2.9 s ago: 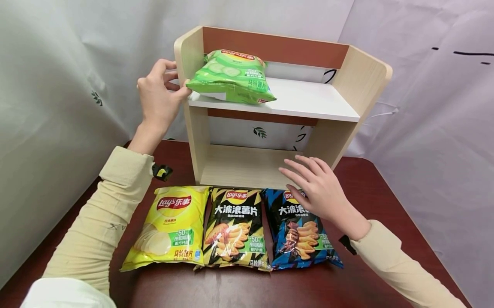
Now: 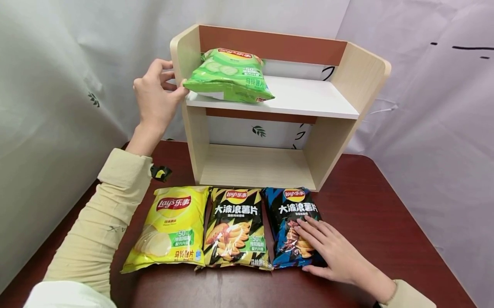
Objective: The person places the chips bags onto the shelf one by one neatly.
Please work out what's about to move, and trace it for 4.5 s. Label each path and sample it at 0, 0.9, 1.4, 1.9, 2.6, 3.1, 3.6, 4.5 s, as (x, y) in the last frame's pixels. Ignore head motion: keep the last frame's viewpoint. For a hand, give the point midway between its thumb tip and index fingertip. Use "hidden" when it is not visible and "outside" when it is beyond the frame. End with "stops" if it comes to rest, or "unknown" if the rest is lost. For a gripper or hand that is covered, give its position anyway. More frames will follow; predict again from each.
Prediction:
blue Lay's chips bag: (298, 227) (298, 226) (299, 226) (301, 222) (304, 216) (313, 211) (322, 201) (332, 175)
right hand: (297, 252) (302, 250) (302, 243) (305, 231) (314, 225) (326, 222) (342, 216) (346, 201)

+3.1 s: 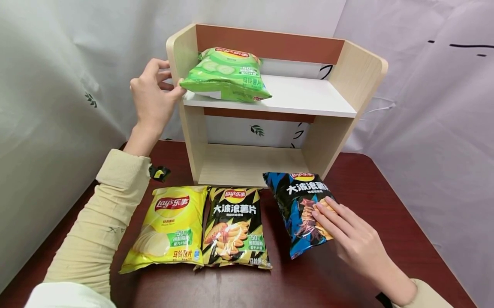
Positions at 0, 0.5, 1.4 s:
blue Lay's chips bag: (310, 210) (319, 200) (329, 173)
right hand: (324, 221) (340, 215) (342, 200)

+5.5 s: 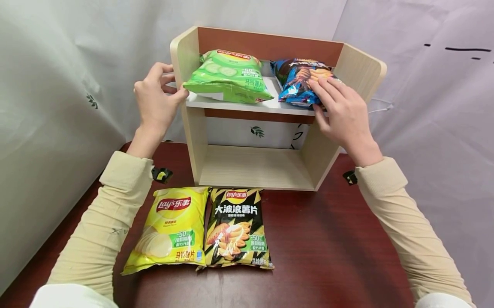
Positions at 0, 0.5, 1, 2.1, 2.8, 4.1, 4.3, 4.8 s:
right hand: (312, 90) (308, 94) (307, 97) (265, 155) (242, 207) (232, 257) stops

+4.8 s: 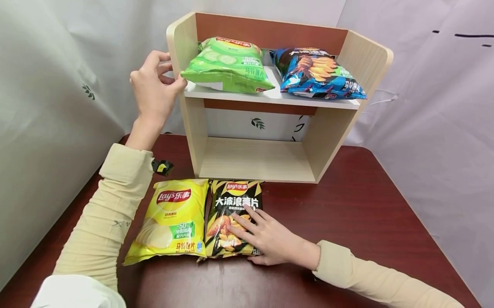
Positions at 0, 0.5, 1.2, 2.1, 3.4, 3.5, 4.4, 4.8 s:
black and gold Lay's chips bag: (237, 218) (237, 218) (238, 217) (241, 211) (245, 175) (242, 172) (230, 157) (230, 157)
right hand: (233, 247) (234, 245) (237, 242) (244, 223) (251, 180) (247, 176) (231, 155) (230, 157)

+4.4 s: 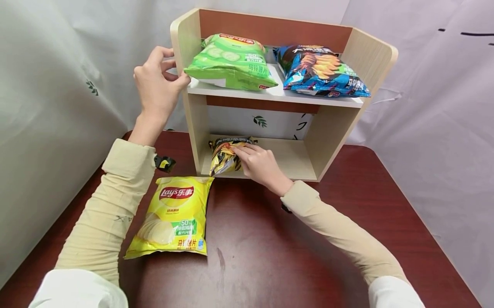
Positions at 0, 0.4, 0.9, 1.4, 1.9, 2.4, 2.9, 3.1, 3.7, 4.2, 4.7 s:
right hand: (233, 152) (232, 154) (230, 158) (228, 164) (226, 165) (226, 167) (225, 167) (225, 167) (213, 175) (193, 198) (177, 227)

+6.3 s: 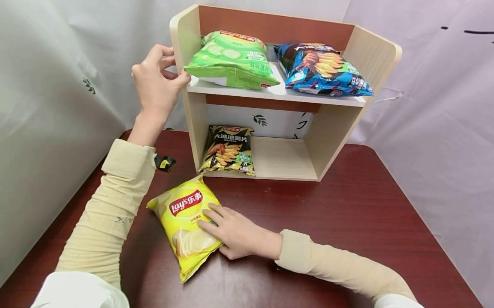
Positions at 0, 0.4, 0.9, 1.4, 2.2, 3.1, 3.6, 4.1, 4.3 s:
yellow Lay's chips bag: (190, 227) (191, 226) (191, 223) (195, 222) (216, 221) (255, 184) (276, 166) (290, 162) (291, 161)
right hand: (203, 237) (199, 234) (198, 230) (201, 225) (228, 220) (277, 189) (297, 172) (306, 166) (306, 165)

